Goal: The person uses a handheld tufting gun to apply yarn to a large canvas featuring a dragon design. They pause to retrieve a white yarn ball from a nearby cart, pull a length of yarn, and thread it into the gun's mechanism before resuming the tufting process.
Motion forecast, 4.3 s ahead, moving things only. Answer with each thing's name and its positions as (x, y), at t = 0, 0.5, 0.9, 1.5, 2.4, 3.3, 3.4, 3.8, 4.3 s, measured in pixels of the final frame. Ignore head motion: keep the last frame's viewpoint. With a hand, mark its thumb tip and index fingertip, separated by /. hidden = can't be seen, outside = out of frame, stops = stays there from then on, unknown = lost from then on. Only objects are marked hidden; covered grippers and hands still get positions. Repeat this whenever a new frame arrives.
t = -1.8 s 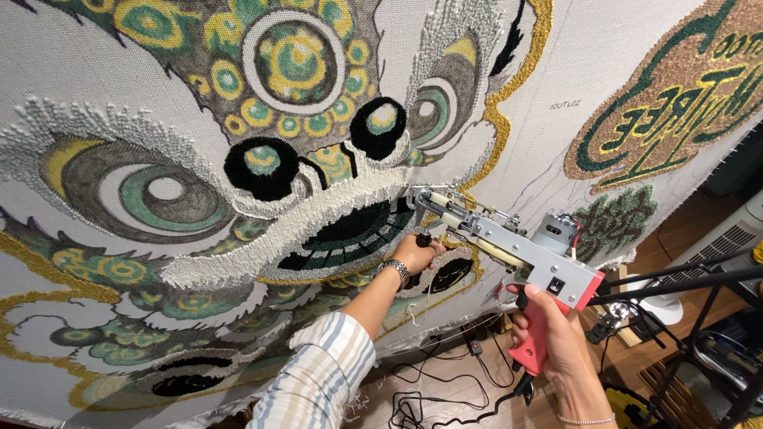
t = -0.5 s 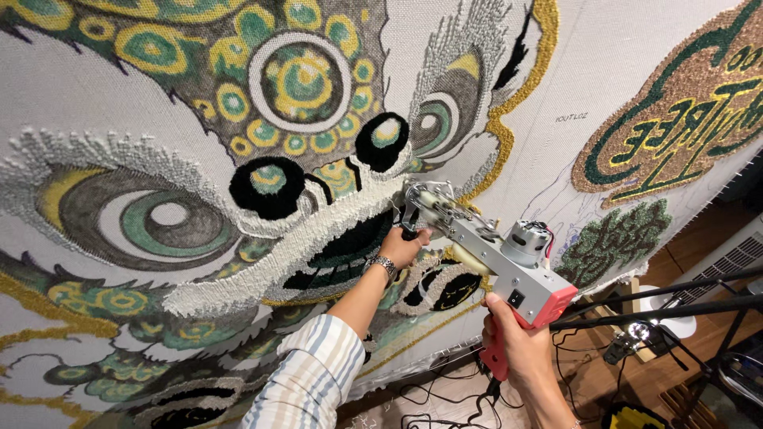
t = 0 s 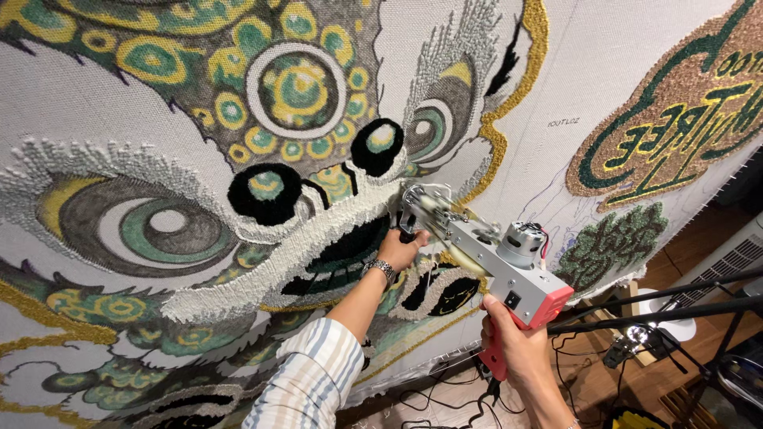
silver tufting gun with red handle: (496, 260) (505, 255) (527, 265) (580, 285) (565, 295) (573, 301) stops
left hand: (427, 233)/(425, 238) (433, 226)/(433, 230) (449, 241)/(439, 226) (483, 262)/(479, 269) (483, 284)/(464, 268) (466, 292)/(473, 290) (469, 289)/(475, 285) (471, 295)/(467, 300) (471, 301)/(460, 305)
right hand: (488, 300)/(489, 307) (499, 297)/(495, 305) (526, 313)/(527, 316) (611, 342)/(570, 332) (596, 352)/(570, 348) (606, 359)/(568, 348) (608, 358)/(570, 348) (611, 358)/(570, 345) (601, 359)/(568, 349)

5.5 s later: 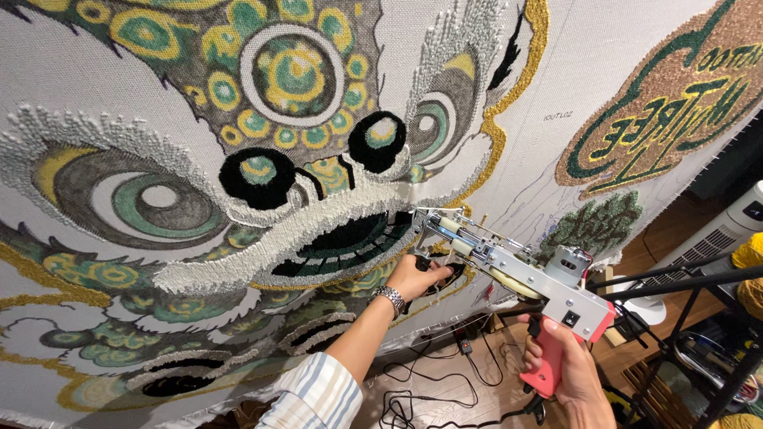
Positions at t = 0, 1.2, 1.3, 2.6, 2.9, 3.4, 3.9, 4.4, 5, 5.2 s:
silver tufting gun with red handle: (527, 276) (509, 262) (499, 263) (470, 255) (471, 254) (475, 251) (477, 251) (507, 248) (560, 268) (569, 273)
left hand: (450, 271)/(439, 278) (433, 254)/(424, 260) (432, 246)/(421, 254) (417, 218)/(405, 229) (418, 215)/(403, 227) (419, 211)/(403, 225) (421, 211)/(402, 226) (438, 223)/(433, 228) (439, 235)/(414, 186) (431, 220)/(411, 168)
right hand: (549, 321)/(523, 319) (519, 307)/(502, 305) (503, 305)/(502, 302) (466, 290)/(468, 297) (466, 289)/(469, 293) (469, 288)/(473, 293) (470, 288)/(473, 298) (506, 295)/(507, 295) (585, 316)/(551, 306) (596, 324)/(560, 309)

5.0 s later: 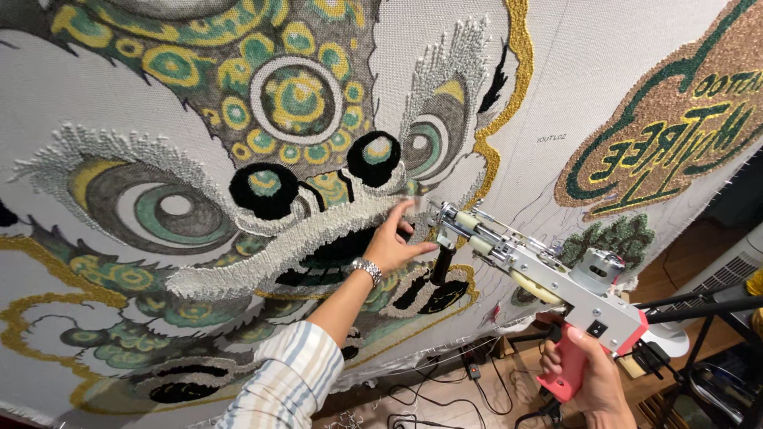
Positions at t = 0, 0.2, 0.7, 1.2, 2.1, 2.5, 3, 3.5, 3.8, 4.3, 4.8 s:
silver tufting gun with red handle: (551, 284) (560, 289) (569, 292) (564, 293) (546, 286) (523, 301) (498, 305) (518, 329) (555, 364) outside outside
left hand: (434, 249)/(412, 202) (426, 235)/(408, 186) (401, 235)/(391, 190) (396, 228)/(381, 232) (452, 285)/(447, 277) (437, 307)/(425, 316) (425, 345)/(417, 347) (443, 364)/(427, 376) (460, 381)/(453, 386) (556, 406)/(535, 428) (612, 414)/(595, 411)
right hand: (575, 330)/(544, 321) (585, 339)/(553, 325) (595, 343)/(560, 330) (590, 345)/(562, 338) (596, 330)/(559, 331) (597, 320)/(536, 332) (564, 300)/(519, 326) (593, 341)/(552, 341) (638, 395)/(600, 377) outside outside

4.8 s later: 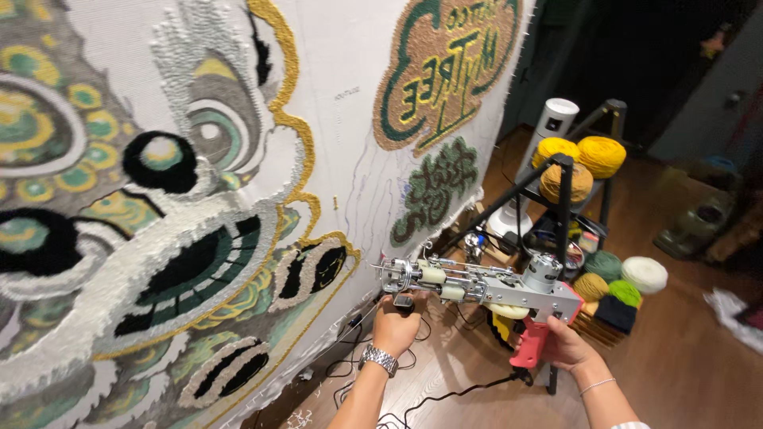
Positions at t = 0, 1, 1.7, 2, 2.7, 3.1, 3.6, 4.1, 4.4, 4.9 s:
silver tufting gun with red handle: (501, 293) outside outside outside outside outside outside outside outside hidden
left hand: (425, 296)/(420, 301) outside outside outside outside outside outside outside outside (546, 278)/(547, 277)
right hand: (552, 317)/(521, 319) outside outside outside outside outside outside outside outside (667, 375)/(654, 373)

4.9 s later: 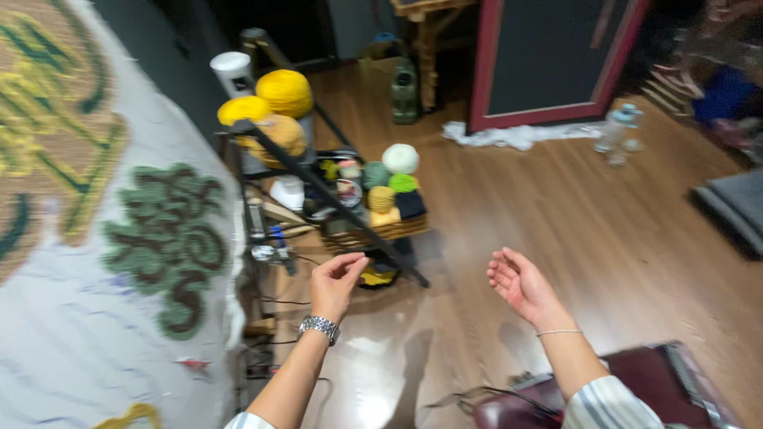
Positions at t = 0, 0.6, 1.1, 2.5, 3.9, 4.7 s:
white yarn ball: (401, 158) (401, 158) (401, 158) (429, 150) (315, 236) (357, 270)
left hand: (362, 262)/(364, 257) (327, 237)/(329, 234) (402, 168)/(402, 168) (425, 137)/(423, 137) (282, 237)/(314, 213) (323, 262)/(362, 257)
right hand: (508, 252)/(500, 258) (441, 204)/(435, 211) (452, 179)/(447, 183) (445, 147)/(430, 144) (445, 185)/(442, 186) (395, 264)/(399, 266)

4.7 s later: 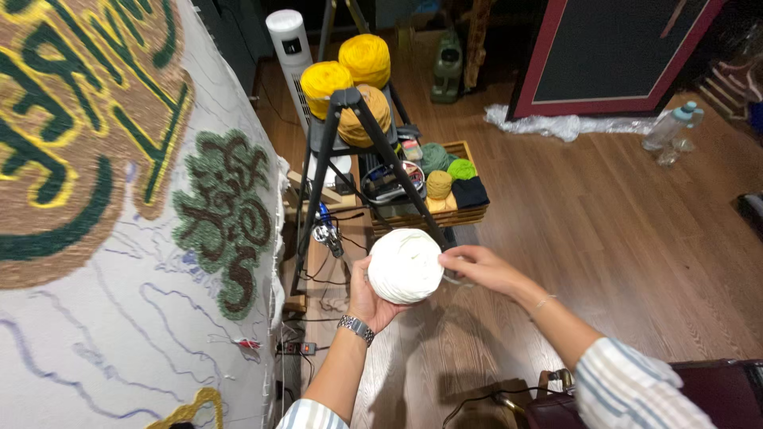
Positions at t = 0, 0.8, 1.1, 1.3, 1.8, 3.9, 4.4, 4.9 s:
white yarn ball: (405, 266) (410, 316) (404, 323) (398, 325) (410, 327) stops
left hand: (367, 255)/(406, 251) (406, 312)/(395, 313) (399, 324)/(393, 324) (399, 323)/(385, 308) (384, 318)/(381, 325) (249, 196)/(259, 212) (360, 244)/(366, 248) (427, 280)/(423, 253)
right hand: (444, 259)/(442, 261) (461, 277)/(458, 271) (454, 277)/(451, 271) (446, 280)/(441, 274) (472, 248)/(466, 244) outside/(625, 15) (569, 214)/(587, 208) (525, 200)/(502, 180)

